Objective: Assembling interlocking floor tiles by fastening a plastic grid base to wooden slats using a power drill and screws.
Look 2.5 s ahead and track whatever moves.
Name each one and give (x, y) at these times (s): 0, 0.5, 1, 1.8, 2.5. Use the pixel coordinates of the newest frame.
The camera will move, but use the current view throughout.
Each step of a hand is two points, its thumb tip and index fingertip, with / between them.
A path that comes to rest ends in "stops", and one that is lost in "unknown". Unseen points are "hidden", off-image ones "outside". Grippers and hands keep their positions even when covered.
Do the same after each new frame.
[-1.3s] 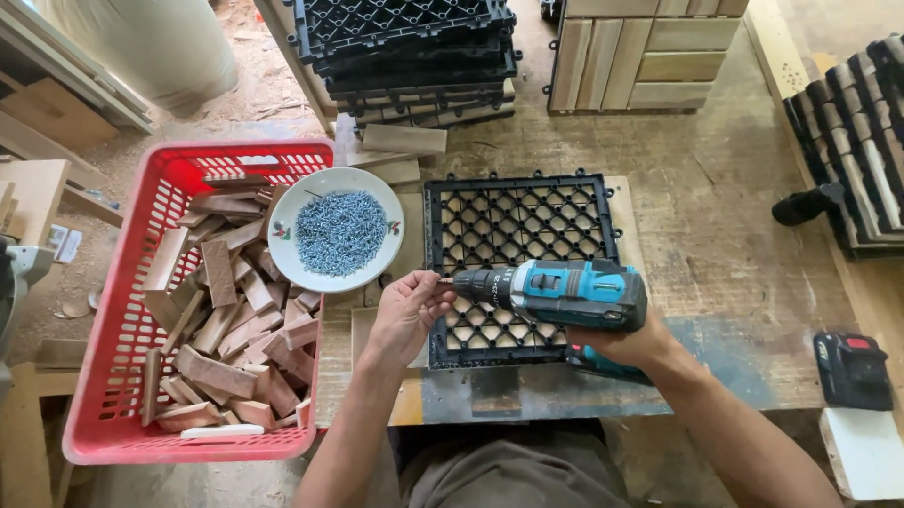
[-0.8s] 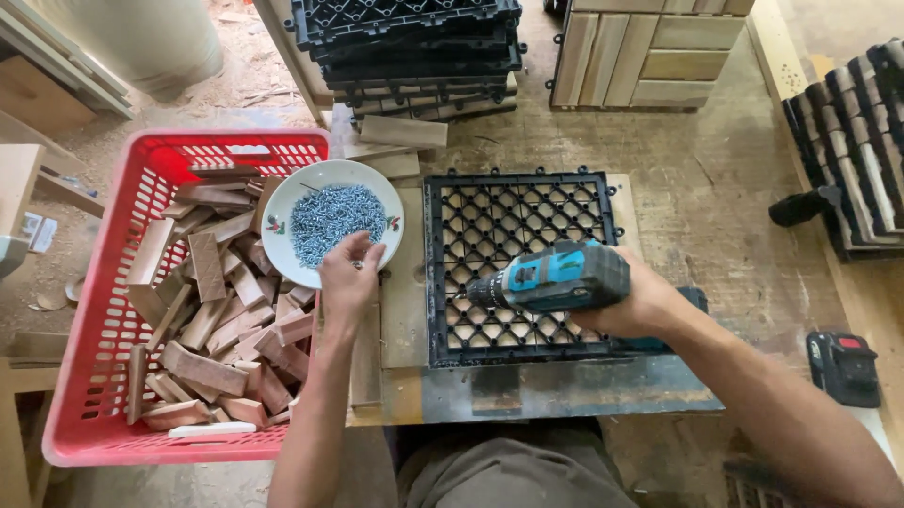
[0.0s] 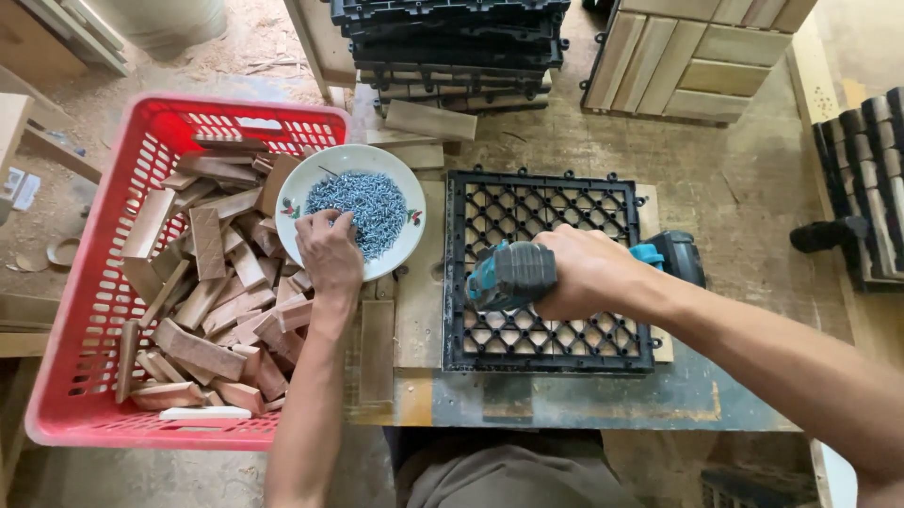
blue and black cordless drill: (520, 275) (517, 279) (509, 260) (510, 280) (689, 331)
left hand: (348, 228)/(350, 216) (351, 230)/(354, 224) (482, 315)/(488, 248) (484, 334)/(491, 264) (336, 237)/(341, 231)
right hand: (555, 301)/(552, 296) (537, 310)/(538, 290) (542, 291)/(537, 278) (545, 315)/(537, 294) (683, 367)/(675, 331)

